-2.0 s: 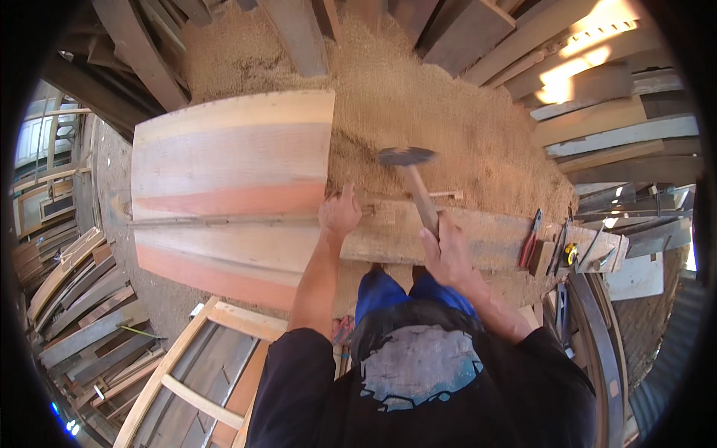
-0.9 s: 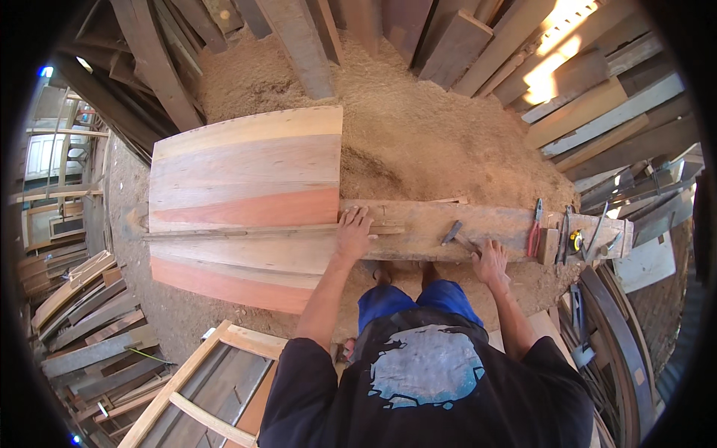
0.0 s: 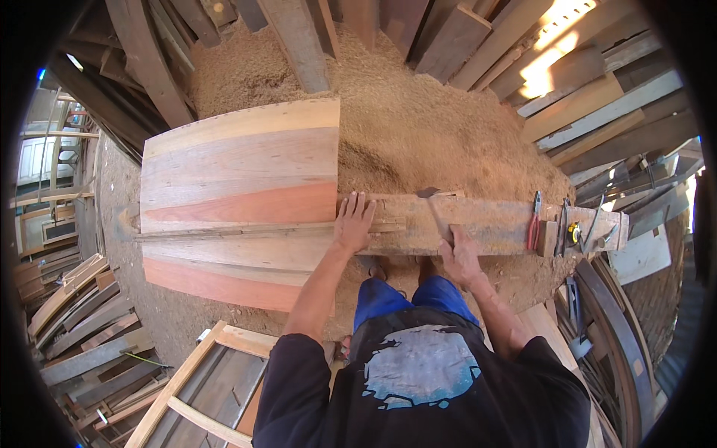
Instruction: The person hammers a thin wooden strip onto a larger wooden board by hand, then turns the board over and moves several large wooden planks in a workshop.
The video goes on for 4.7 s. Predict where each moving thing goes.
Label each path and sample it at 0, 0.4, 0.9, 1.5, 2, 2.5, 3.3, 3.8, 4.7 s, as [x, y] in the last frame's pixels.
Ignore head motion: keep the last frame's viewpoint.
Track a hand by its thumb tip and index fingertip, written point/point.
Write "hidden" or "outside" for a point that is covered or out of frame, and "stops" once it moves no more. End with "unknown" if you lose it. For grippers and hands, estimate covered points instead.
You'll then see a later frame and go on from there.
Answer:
hammer with wooden handle: [438, 216] [423, 229] [418, 210] [440, 201] [434, 197] [454, 231] [453, 247] stops
large striped wooden board: [237, 209] [237, 209] [237, 209] [237, 209] [237, 209] [237, 209] [237, 209] [249, 207] [260, 222]
long thin wooden strip: [271, 227] [270, 232] [268, 231] [268, 229] [269, 223] [260, 222] [247, 247] [260, 225] [248, 215]
left hand: [376, 234]/[372, 199] [373, 241]/[361, 203] [373, 240]/[361, 204] [380, 235]/[363, 191] [382, 228]/[368, 191] [361, 236]/[353, 203] [299, 276]/[276, 283] [250, 286]/[263, 291] [283, 292]/[290, 291]
right hand: [443, 241]/[449, 231] [416, 246]/[424, 241] [419, 242]/[428, 237] [439, 228]/[447, 229] [433, 224]/[441, 229] [465, 253]/[471, 237] [409, 252]/[411, 238] [414, 216]/[413, 216] [411, 222]/[412, 232]

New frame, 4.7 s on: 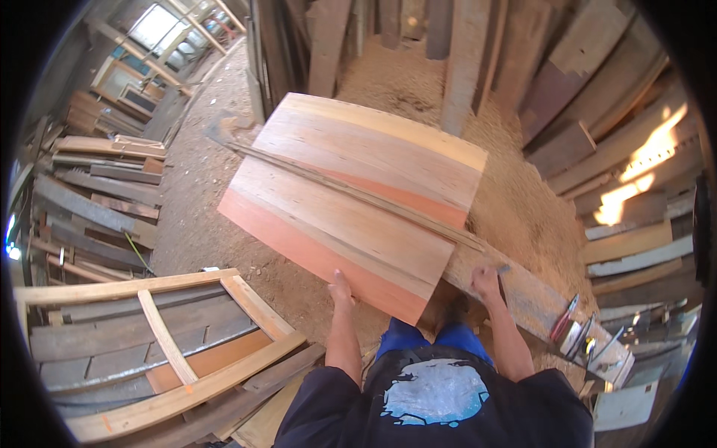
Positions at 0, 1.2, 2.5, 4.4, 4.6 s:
large striped wooden board: [353, 202] [354, 217] [309, 276] [343, 242] [319, 248]
left hand: [336, 268]/[339, 272] [278, 273]/[277, 269] [222, 333]/[227, 321] [133, 260]/[148, 221] [140, 234]/[170, 219]
right hand: [477, 269]/[474, 278] [466, 280]/[473, 293] [430, 329]/[428, 332] [485, 300]/[461, 289] [474, 301]/[457, 302]

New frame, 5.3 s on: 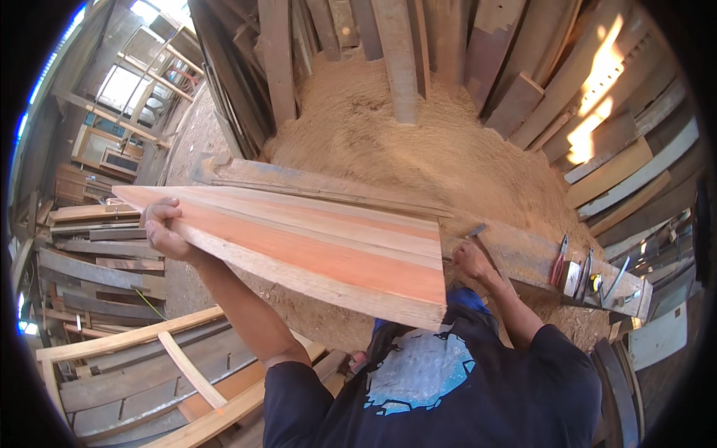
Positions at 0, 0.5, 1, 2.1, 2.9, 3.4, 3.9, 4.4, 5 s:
large striped wooden board: [308, 241] [306, 247] [233, 207] [151, 195] [220, 227] [228, 233] [220, 231] [176, 196] [214, 263]
left hand: [151, 225]/[174, 212] [158, 228]/[179, 216] [187, 194]/[194, 177] [191, 194]/[158, 198] [230, 219]/[241, 206] [246, 216]/[259, 207] [187, 201]/[185, 193] [164, 186]/[178, 175] [147, 224]/[153, 211]
right hand: [457, 251]/[456, 258] [448, 256]/[449, 256] [312, 230]/[313, 225] [128, 212]/[129, 190] [142, 279]/[184, 269] [141, 281]/[177, 269] [139, 265]/[171, 251] [158, 248]/[162, 244] [412, 394]/[444, 359]

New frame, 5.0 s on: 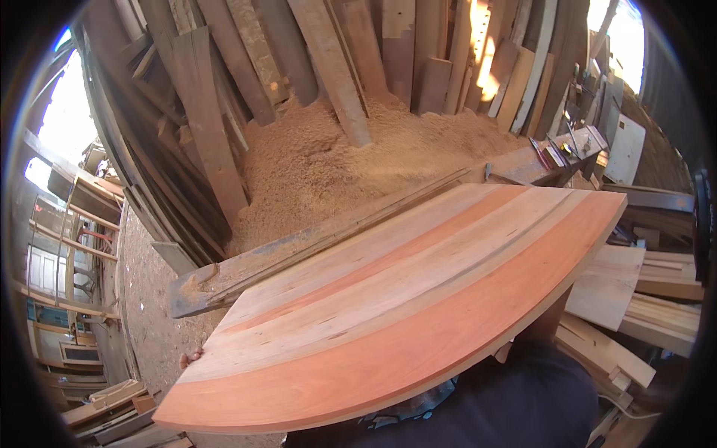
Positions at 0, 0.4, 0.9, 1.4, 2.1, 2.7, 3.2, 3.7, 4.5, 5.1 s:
large striped wooden board: [398, 297] [401, 342] [417, 337] [426, 325] [401, 316] [390, 308] [396, 302] [369, 304] [310, 275] [306, 268]
long thin wooden strip: [342, 232] [342, 232] [342, 232] [342, 232] [342, 232] [342, 232] [342, 232] [342, 232] [335, 245] [329, 268]
left hand: [180, 374]/[174, 355] [218, 406]/[207, 384] [275, 447]/[265, 432] outside/[285, 437] [307, 432]/[305, 424] [298, 387]/[307, 388] [340, 408]/[344, 410] [373, 429]/[383, 428] [348, 385]/[357, 378] [351, 373]/[359, 366]
right hand: [602, 205]/[587, 182] [601, 265]/[588, 253] [574, 284]/[567, 273] [554, 307]/[542, 300] [521, 308]/[509, 307] [525, 290]/[516, 292] [515, 250]/[508, 253] [450, 288]/[447, 290] [375, 218]/[379, 198] [367, 171]/[373, 170]

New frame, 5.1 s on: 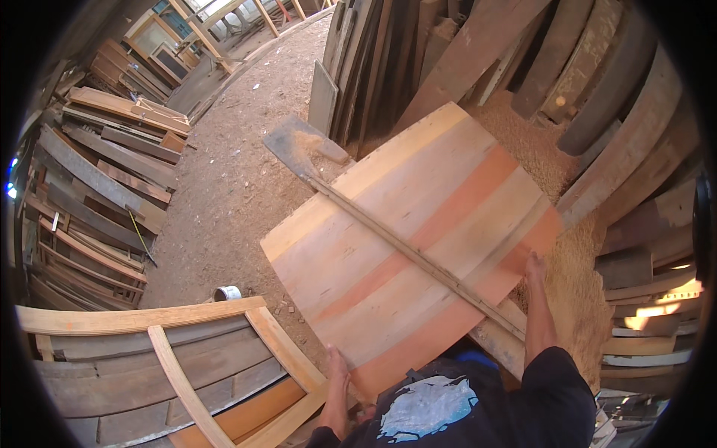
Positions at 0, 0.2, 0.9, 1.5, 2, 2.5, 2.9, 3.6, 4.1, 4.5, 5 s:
hammer with wooden handle: [562, 402] [562, 402] [562, 402] [562, 402] [562, 402] [562, 402] [562, 402] [562, 402] [554, 400] [554, 396] [561, 387]
large striped wooden board: [412, 244] [421, 225] [431, 212] [428, 211] [428, 216] [427, 221] [422, 223] [448, 209] stops
long thin wooden strip: [417, 258] [417, 258] [417, 258] [439, 301] [448, 282] [438, 263] [436, 262] [444, 279] [447, 293] [456, 299] [449, 310]
left hand: [330, 343]/[339, 342] [359, 319]/[367, 319] [347, 316]/[358, 316] [346, 308]/[358, 309] unknown
right hand: [535, 252]/[538, 253] [537, 247]/[539, 247] [502, 289]/[506, 290] [488, 325]/[494, 329] [508, 305]/[514, 301] [510, 311]/[516, 306] [506, 312]/[510, 309] [544, 400]/[556, 406] [546, 411]/[556, 406] [540, 402]/[538, 406] [543, 389]/[544, 392]

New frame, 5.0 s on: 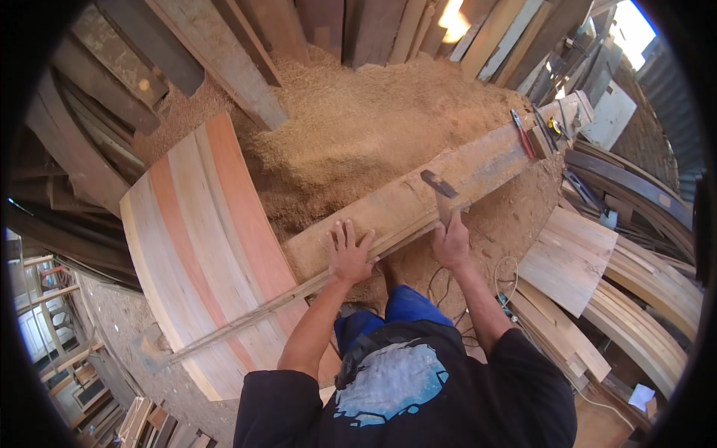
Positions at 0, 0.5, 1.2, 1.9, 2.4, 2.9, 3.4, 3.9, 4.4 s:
hammer with wooden handle: [444, 204] [432, 201] [435, 193] [423, 211] [289, 309] [280, 348] [180, 376] [169, 361] [163, 361]
large striped wooden board: [213, 258] [213, 258] [213, 258] [213, 258] [225, 281] [227, 280] [227, 288] stops
long thin wooden strip: [314, 284] [314, 281] [307, 273] [284, 275] [249, 283] stops
left hand: [376, 258]/[371, 230] [375, 258]/[367, 228] [369, 241]/[348, 208] [346, 236]/[312, 215] [261, 372]/[268, 380] [260, 366]/[267, 367] [247, 371]/[257, 378] stops
right hand: [439, 220]/[447, 217] [434, 228]/[444, 225] [431, 214]/[438, 217] [426, 223]/[432, 224] [325, 297]/[318, 280] [306, 338]/[305, 326] [201, 363]/[192, 354] [181, 351]/[185, 338] [180, 357]/[183, 343]

